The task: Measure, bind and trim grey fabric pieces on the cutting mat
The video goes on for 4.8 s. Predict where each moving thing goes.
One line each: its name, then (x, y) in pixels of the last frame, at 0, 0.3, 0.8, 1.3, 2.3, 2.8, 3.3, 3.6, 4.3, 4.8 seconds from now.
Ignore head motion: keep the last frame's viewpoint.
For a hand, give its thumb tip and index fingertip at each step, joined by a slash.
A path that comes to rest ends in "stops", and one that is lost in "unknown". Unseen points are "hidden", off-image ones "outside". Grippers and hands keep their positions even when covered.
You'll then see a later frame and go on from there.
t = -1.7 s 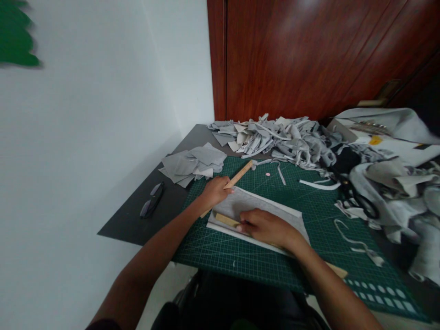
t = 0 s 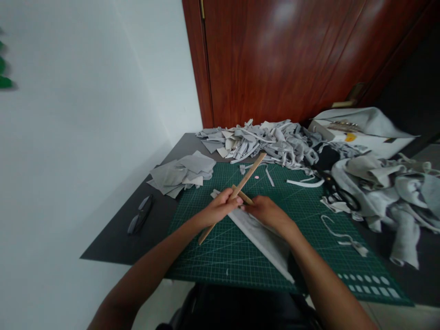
short wooden ruler: (234, 195) (240, 201) (234, 216) (231, 212) (214, 208) (214, 208) (216, 217) (219, 231) (231, 224) (232, 231)
long wooden ruler: (246, 199) (312, 220) (320, 213) stops
grey fabric piece with curled edges: (261, 233) (259, 234) (254, 239) (253, 242) (252, 236) (249, 241) (250, 241) (252, 242) (254, 248) (253, 250)
left hand: (242, 200)/(236, 202) (243, 210)/(235, 208) (232, 221)/(229, 220) (228, 210)/(225, 214) (223, 218)/(216, 206) (230, 214)/(226, 206) (230, 221)/(225, 218) (231, 238)/(227, 236) (248, 231)/(227, 229) (245, 249)/(229, 230)
right hand: (243, 206)/(249, 213) (271, 190)/(278, 194) (255, 189)/(259, 188) (233, 226)/(231, 213) (249, 208)/(249, 210) (241, 223)/(240, 214) (252, 215)/(250, 207) (251, 205)/(249, 206) (245, 203)/(240, 204) (246, 217)/(239, 217)

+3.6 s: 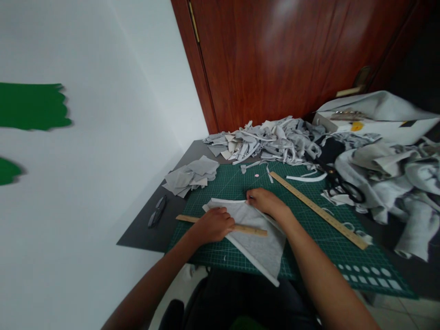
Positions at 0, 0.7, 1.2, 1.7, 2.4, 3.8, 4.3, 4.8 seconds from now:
short wooden ruler: (221, 225) (231, 218) (231, 224) (228, 224) (237, 211) (260, 205) (259, 208) (241, 209)
grey fabric piece with curled edges: (252, 235) (251, 240) (252, 242) (244, 250) (244, 244) (239, 242) (240, 243) (237, 241)
left hand: (231, 231)/(228, 229) (246, 224)/(228, 223) (243, 240)/(229, 224) (224, 255)/(226, 219) (234, 240)/(233, 208) (216, 223)/(214, 223) (221, 225)/(219, 221) (207, 218)/(204, 222)
right hand: (250, 201)/(249, 203) (242, 199)/(239, 200) (244, 211)/(239, 212) (243, 219)/(240, 216) (253, 212)/(250, 209) (254, 208)/(250, 208) (225, 220)/(227, 221) (243, 212)/(244, 206)

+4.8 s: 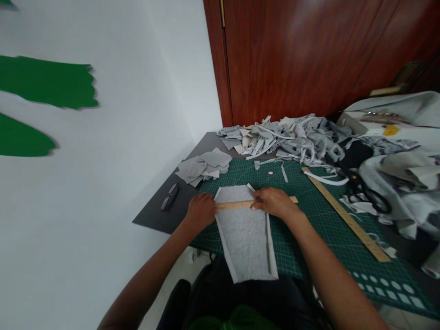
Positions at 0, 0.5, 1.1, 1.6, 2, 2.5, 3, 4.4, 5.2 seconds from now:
short wooden ruler: (252, 204) (252, 205) (249, 217) (252, 202) (255, 212) (258, 209) (257, 205) stops
left hand: (217, 207)/(213, 211) (259, 231)/(250, 202) (244, 225)/(241, 205) (228, 205)/(225, 193) (233, 213)/(233, 199) (228, 206)/(225, 196) (225, 204)/(222, 196) (259, 226)/(249, 203) (257, 227)/(250, 204)
right hand: (254, 206)/(255, 201) (258, 200)/(261, 200) (252, 225)/(251, 208) (256, 205)/(264, 200) (267, 220)/(267, 214) (276, 216)/(275, 213) (276, 210)/(276, 208) (280, 208)/(278, 210) (279, 207)/(281, 208)

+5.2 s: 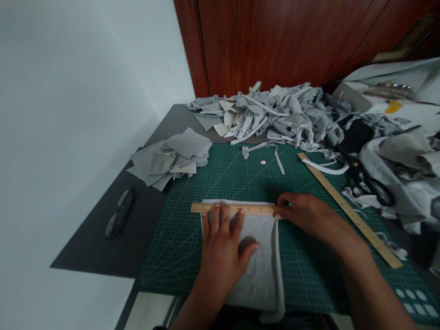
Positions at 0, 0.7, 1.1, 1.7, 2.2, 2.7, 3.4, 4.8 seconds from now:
grey fabric piece with curled edges: (247, 257) (247, 257) (247, 257) (247, 257) (247, 257) (248, 269) (250, 255) (248, 249)
left hand: (254, 243)/(242, 212) (256, 244)/(242, 214) (255, 245)/(243, 213) (255, 245)/(242, 213) (246, 241)/(242, 214) (250, 247)/(240, 214) (256, 253)/(237, 214) (255, 254)/(237, 213)
right hand: (278, 211)/(279, 210) (282, 211)/(282, 214) (282, 211)/(282, 212) (281, 213)/(281, 212) (267, 207)/(275, 220) (255, 254)/(269, 256) (265, 242)/(277, 245) (273, 214)/(283, 210)

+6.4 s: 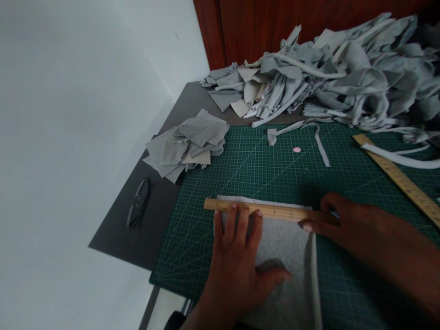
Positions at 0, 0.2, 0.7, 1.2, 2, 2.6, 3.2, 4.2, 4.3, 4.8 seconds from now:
short wooden ruler: (283, 213) (280, 212) (280, 212) (276, 220) (270, 229) stops
small blue tailor's chalk: hidden hidden hidden (286, 230) outside (224, 194) (222, 197) hidden hidden (326, 203)
left hand: (289, 278)/(260, 215) (288, 274)/(259, 213) (284, 269)/(262, 214) (284, 269)/(263, 218) (264, 240)/(262, 211) (289, 270)/(264, 216) (288, 269)/(265, 214) (288, 268)/(261, 213) (287, 266)/(262, 213) (285, 262)/(263, 214)

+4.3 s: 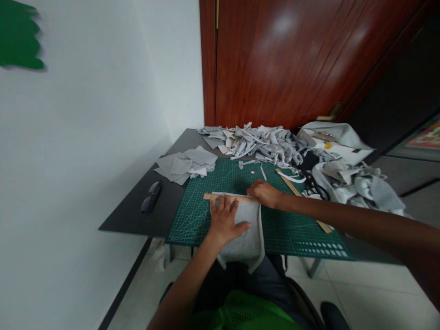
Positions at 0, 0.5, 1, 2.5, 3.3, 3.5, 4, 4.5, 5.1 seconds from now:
short wooden ruler: (241, 199) (241, 199) (241, 199) (244, 175) (245, 193) (245, 203) (245, 206) (248, 191) (249, 187)
grey fabric piece with curled edges: (241, 231) (241, 231) (240, 230) (247, 219) (246, 207) (249, 208) (248, 211) (245, 203) (247, 200)
small blue tailor's chalk: hidden (264, 193) (261, 181) hidden hidden hidden hidden hidden hidden
left hand: (250, 225)/(237, 201) (249, 223)/(238, 201) (249, 218)/(236, 208) (250, 199)/(235, 189) (273, 237)/(263, 216) (265, 224)/(252, 219) (251, 220)/(246, 219) (260, 231)/(257, 226) (261, 233)/(257, 222)
right hand: (251, 196)/(251, 199) (266, 191)/(262, 194) (263, 178)/(260, 180) (258, 194)/(261, 202) (258, 199)/(262, 199) (262, 204)/(267, 204) (256, 208)/(257, 206) (255, 191)/(255, 194) (276, 179)/(280, 182)

